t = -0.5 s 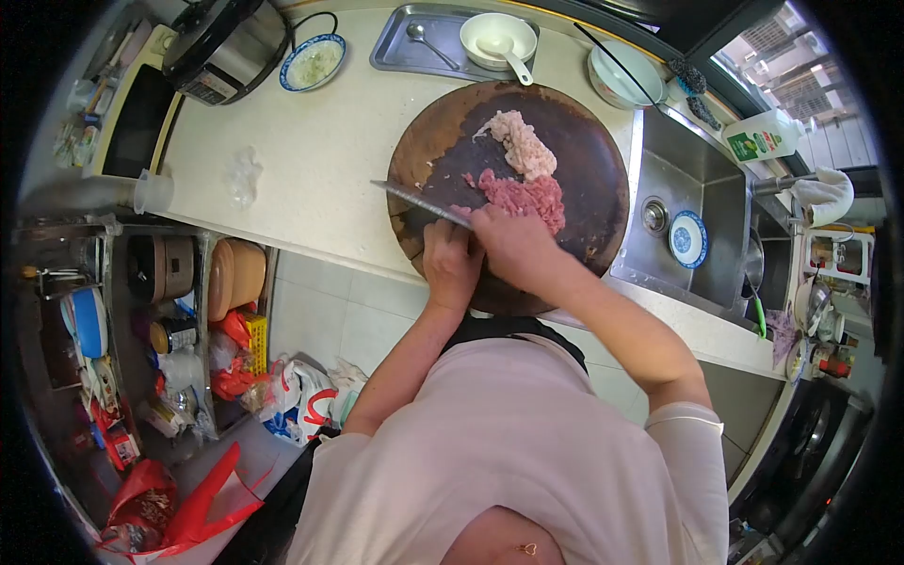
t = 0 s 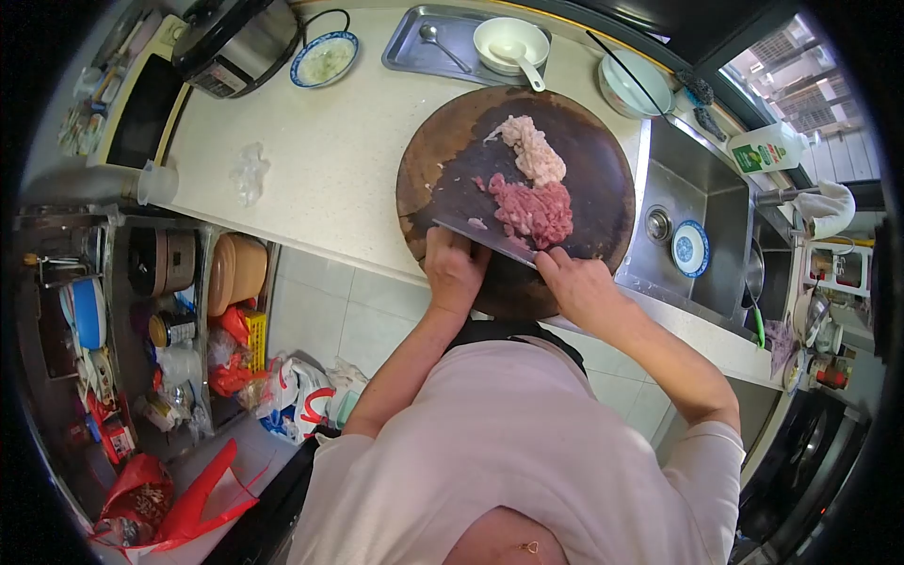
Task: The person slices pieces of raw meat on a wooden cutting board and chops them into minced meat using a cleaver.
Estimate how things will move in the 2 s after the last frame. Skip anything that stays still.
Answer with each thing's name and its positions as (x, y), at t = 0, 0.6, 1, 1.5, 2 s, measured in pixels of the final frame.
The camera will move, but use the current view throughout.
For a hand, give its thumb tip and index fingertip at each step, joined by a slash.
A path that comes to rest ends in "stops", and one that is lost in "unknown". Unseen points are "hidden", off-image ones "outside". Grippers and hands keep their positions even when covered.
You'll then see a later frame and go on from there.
steel cleaver: (489, 243) (468, 234) (434, 202) (469, 201) (484, 223)
left hand: (483, 238)/(475, 226) (480, 244)/(474, 232) (484, 245)/(481, 231) (456, 247)/(453, 241) (474, 235)/(473, 224)
right hand: (548, 278)/(541, 263) (543, 275)/(526, 247) (504, 243)/(491, 218) (541, 267)/(533, 247) (546, 279)/(540, 259)

